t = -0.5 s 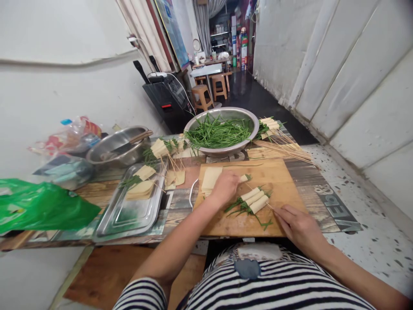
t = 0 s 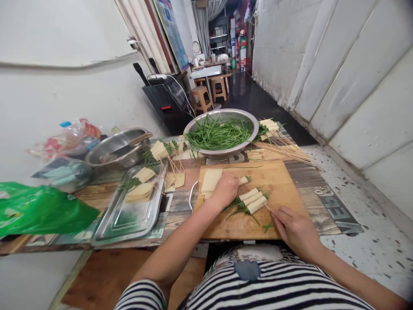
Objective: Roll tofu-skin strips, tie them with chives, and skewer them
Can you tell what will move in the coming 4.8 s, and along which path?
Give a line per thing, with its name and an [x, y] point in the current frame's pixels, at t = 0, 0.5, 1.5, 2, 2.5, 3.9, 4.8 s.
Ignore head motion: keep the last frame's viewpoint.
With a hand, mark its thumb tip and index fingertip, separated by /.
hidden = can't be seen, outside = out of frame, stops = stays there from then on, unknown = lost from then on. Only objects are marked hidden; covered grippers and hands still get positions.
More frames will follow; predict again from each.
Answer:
skewer of tofu-skin chive rolls: [254, 201] [251, 196] [246, 188] [253, 183] stops
left hand: [242, 181]/[238, 189] [241, 182]/[240, 187] [245, 195]/[238, 178] [253, 191]/[245, 177] [250, 193]/[242, 179] [252, 194]/[247, 182] [252, 194]/[247, 183]
right hand: [274, 215]/[270, 215] [271, 210]/[268, 214] [261, 197]/[256, 198] [279, 167]/[278, 170] unknown

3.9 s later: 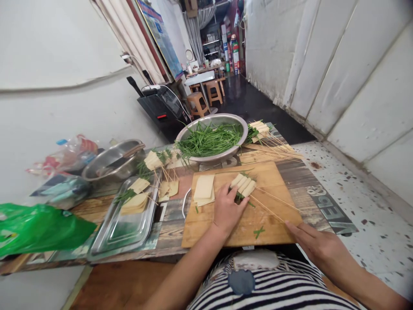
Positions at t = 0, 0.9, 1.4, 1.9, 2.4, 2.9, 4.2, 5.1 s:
bamboo skewer: [268, 210] [267, 210] [267, 209] [264, 209] [262, 208] [261, 206] [258, 202] [253, 198]
right hand: [301, 235]/[285, 222] [303, 234]/[283, 222] [302, 231]/[280, 220] [295, 230]/[275, 217] [289, 227]/[269, 218] [286, 224]/[267, 216] [273, 215]/[260, 208] [263, 204]/[252, 199]

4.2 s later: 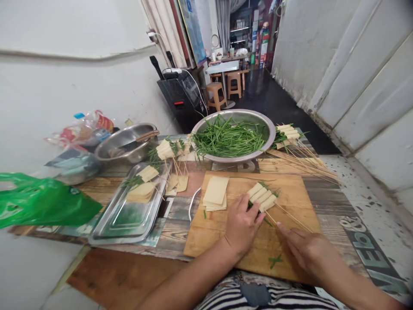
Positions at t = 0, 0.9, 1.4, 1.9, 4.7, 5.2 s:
skewer of tofu-skin chive rolls: [263, 198] [263, 198] [264, 201] [215, 195] [157, 157] [157, 157]
single tofu-skin chive roll: [254, 190] [255, 190] [253, 192] [213, 183] hidden hidden
bamboo skewer: [273, 220] [269, 214] [280, 220] [250, 209] hidden hidden
left hand: [263, 213]/[260, 204] [264, 212]/[260, 203] [247, 211]/[247, 199] [200, 239]/[205, 229] [219, 218]/[226, 210] [218, 218]/[226, 211]
right hand: [291, 239]/[275, 227] [281, 225]/[267, 214] [290, 225]/[296, 231] [248, 211]/[252, 214] unknown

